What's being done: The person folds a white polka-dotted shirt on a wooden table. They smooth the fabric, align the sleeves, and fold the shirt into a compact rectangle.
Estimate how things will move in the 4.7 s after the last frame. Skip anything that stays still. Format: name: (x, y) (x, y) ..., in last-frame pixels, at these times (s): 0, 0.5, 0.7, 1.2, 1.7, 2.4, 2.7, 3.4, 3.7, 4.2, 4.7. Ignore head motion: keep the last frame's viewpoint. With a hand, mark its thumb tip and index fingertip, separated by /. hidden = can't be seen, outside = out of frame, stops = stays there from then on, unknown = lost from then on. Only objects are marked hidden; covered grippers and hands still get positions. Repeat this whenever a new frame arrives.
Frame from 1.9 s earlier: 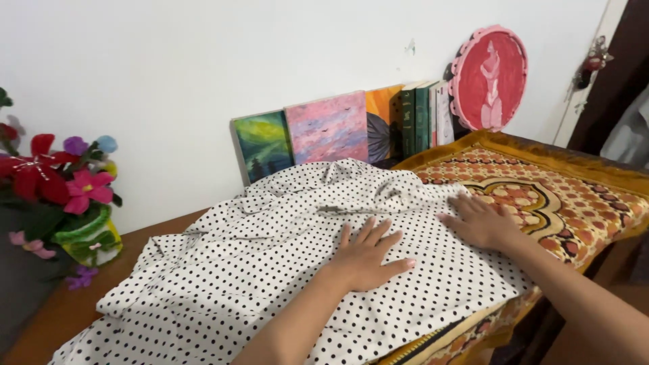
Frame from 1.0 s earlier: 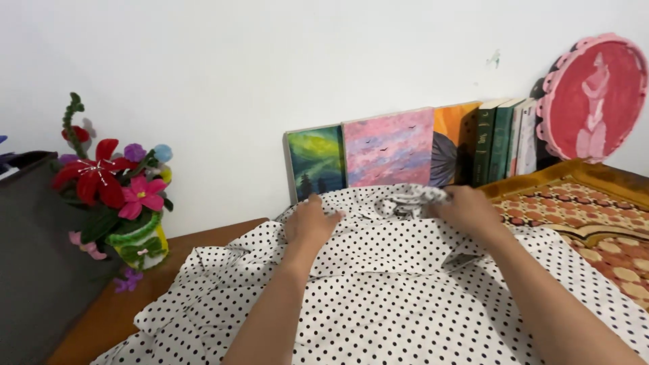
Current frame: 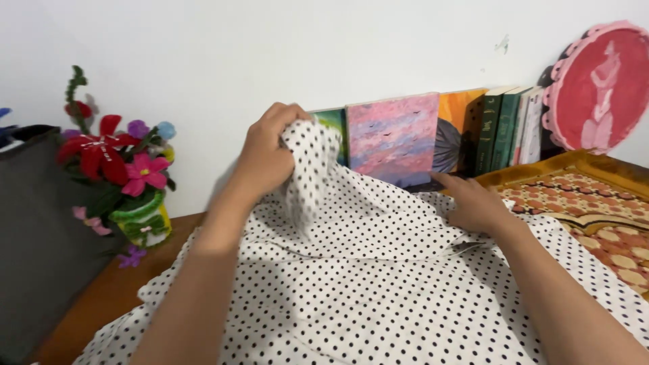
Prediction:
white polka-dotted shirt: (370, 274) (376, 286) (379, 285) (374, 259) (365, 257) (362, 263) (372, 289) (370, 281) (366, 248) (365, 258) (388, 282)
left hand: (284, 155)/(314, 127) (348, 239)/(332, 222) (322, 221)/(316, 213) (279, 146)/(265, 135) (242, 211)/(282, 154) (253, 181)/(263, 165) (279, 250)/(280, 213) (290, 195)/(285, 197) (291, 152)/(275, 144) (287, 206)/(271, 200) (398, 211)/(410, 213)
right hand: (450, 214)/(435, 175) (433, 212)/(413, 198) (436, 185)/(435, 182) (418, 119)/(424, 116) (430, 168)/(412, 125) (476, 155)/(477, 150) (482, 179)/(494, 212) (525, 117)/(523, 132) (506, 82)/(501, 83) (470, 118)/(479, 125) (492, 150)/(482, 159)

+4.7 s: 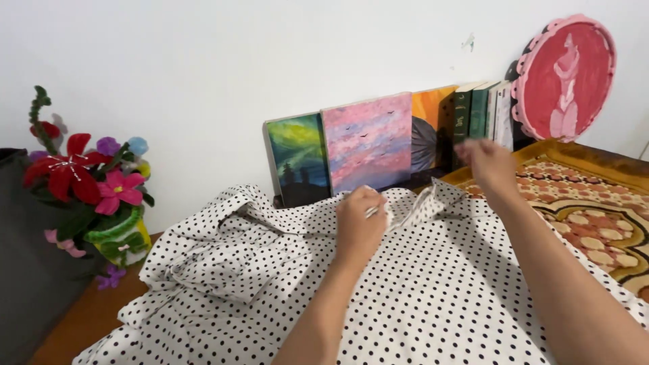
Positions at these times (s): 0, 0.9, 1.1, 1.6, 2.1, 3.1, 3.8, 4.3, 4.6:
white polka-dotted shirt: (370, 279) (340, 286) (340, 287) (344, 285) (360, 255) (375, 256) (371, 258) (366, 286) (366, 283)
left hand: (375, 210)/(387, 211) (314, 212)/(322, 199) (324, 208)/(328, 196) (339, 209)/(344, 192) (369, 130)/(364, 129) (380, 121)/(374, 123) (373, 108)/(367, 109) (410, 201)/(407, 204) (398, 151)/(395, 147)
right hand: (462, 145)/(453, 154) (467, 226)/(466, 209) (467, 186)/(471, 181) (470, 197)/(479, 190) (488, 179)/(496, 177) (486, 196)/(489, 189) (485, 183)/(489, 175) (567, 262)/(624, 276) (627, 312)/outside

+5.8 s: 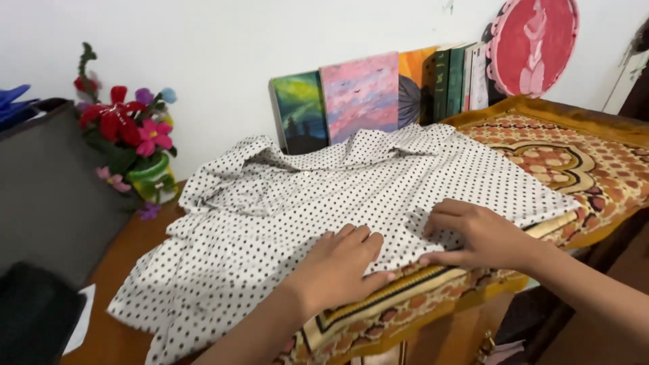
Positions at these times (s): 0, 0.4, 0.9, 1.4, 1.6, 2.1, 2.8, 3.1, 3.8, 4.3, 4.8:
white polka-dotted shirt: (319, 218) (311, 215) (325, 182) (321, 190) (321, 188) (349, 232) (350, 239) (381, 226) (342, 258) (360, 247) (380, 232)
left hand: (390, 273)/(373, 262) (317, 278)/(325, 265) (249, 169)/(248, 140) (220, 236)/(259, 213) (222, 238)/(252, 223) (276, 307)/(297, 299) (244, 358)/(250, 268) (179, 315)/(180, 287) (224, 96)/(224, 92) (237, 291)/(201, 246) (221, 271)/(219, 264)
right hand: (426, 260)/(426, 240) (507, 211)/(492, 202) (474, 127)/(492, 148) (497, 156)/(510, 161) (503, 152)/(519, 170) (551, 170)/(557, 179) (446, 186)/(450, 177) (317, 257)/(322, 234) (302, 168)/(292, 178) (349, 209)/(337, 178) (531, 65)/(518, 57)

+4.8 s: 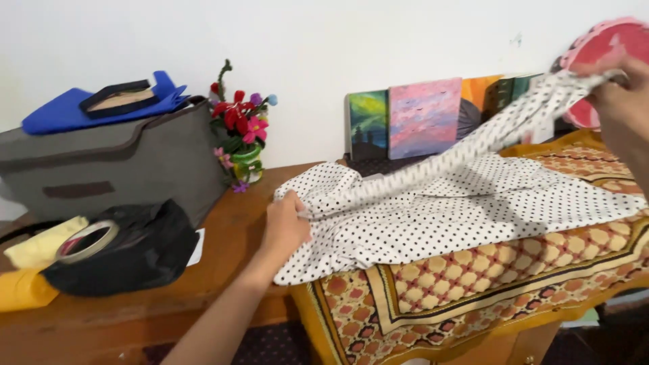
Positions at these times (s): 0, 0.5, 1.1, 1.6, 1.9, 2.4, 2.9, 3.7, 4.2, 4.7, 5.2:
white polka-dotted shirt: (431, 213) (417, 216) (419, 212) (418, 213) (411, 218) (409, 224) (408, 225) (412, 223) (414, 225) (408, 208) (412, 196)
left hand: (301, 226)/(303, 218) (328, 243)/(338, 230) (425, 233)/(402, 223) (375, 221)/(378, 224) (397, 239)/(383, 247) (384, 204)/(373, 203) (377, 197)/(371, 204) (377, 198)/(369, 202) (370, 193)/(368, 163) (366, 168)/(359, 130) (347, 148)/(347, 132)
right hand: (587, 85)/(574, 78) (593, 147)/(609, 143) (546, 193)/(559, 186) (582, 99)/(565, 77) (577, 193)/(564, 167) (496, 202)/(495, 197) (494, 175)/(498, 174) (496, 171)/(503, 172) (488, 170)/(529, 172) (501, 123)/(508, 129) (470, 115)/(478, 102)

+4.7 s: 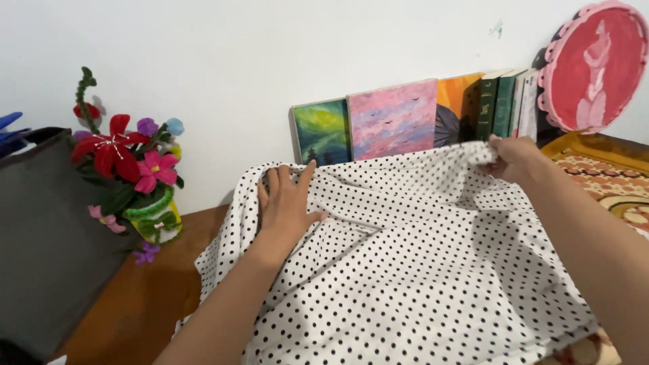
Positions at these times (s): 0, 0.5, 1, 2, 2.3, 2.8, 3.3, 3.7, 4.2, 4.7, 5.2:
white polka-dotted shirt: (385, 259) (389, 248) (392, 236) (382, 242) (376, 241) (356, 243) (383, 298) (404, 300) (402, 322) (405, 267) (410, 297)
left hand: (325, 214)/(311, 163) (298, 187)/(295, 165) (312, 175)/(289, 170) (264, 210)/(260, 198) (243, 196)/(244, 174) (139, 122)/(155, 96) (216, 297)/(240, 264) (312, 299)/(344, 264) (384, 301)/(351, 279) (265, 177)/(270, 170) outside/(413, 352)
right hand: (487, 138)/(495, 144) (454, 133)/(462, 115) (450, 109)/(456, 87) (460, 124)/(460, 113) (464, 128)/(466, 119) (467, 139)/(469, 137) (519, 162)/(538, 166) (564, 179)/(557, 174) outside (592, 73)/(565, 81) (614, 207)/(618, 203)

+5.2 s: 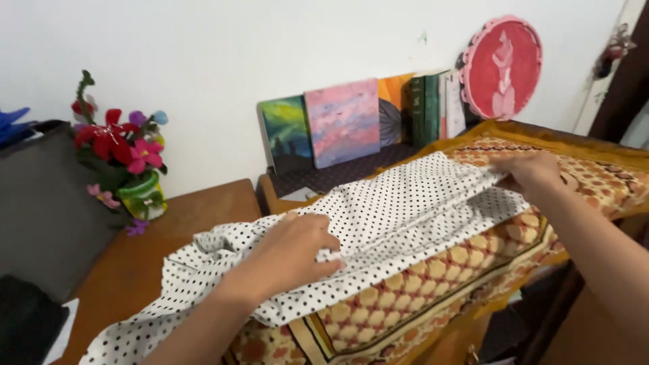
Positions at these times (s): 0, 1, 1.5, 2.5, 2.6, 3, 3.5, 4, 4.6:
white polka-dotted shirt: (345, 233) (341, 242) (349, 239) (357, 262) (358, 259) (339, 249) (308, 227) (312, 225) (325, 219)
gold patterned prayer mat: (436, 274) (436, 274) (436, 274) (436, 274) (436, 274) (405, 284) (399, 247) stops
left hand: (341, 264)/(336, 253) (294, 276)/(308, 267) (299, 232)/(284, 225) (271, 223)/(262, 228) (272, 221)/(263, 224) (277, 230)/(268, 227) (253, 191)/(249, 185) (318, 193)/(304, 195) (277, 209)/(257, 197)
right hand: (489, 164)/(492, 162) (572, 229)/(571, 223) (469, 168)/(477, 180) (452, 167)/(478, 174) (453, 165)/(478, 166) (327, 212)/(334, 203) (313, 195)/(322, 187) (409, 177)/(448, 163) (436, 149)/(449, 140)

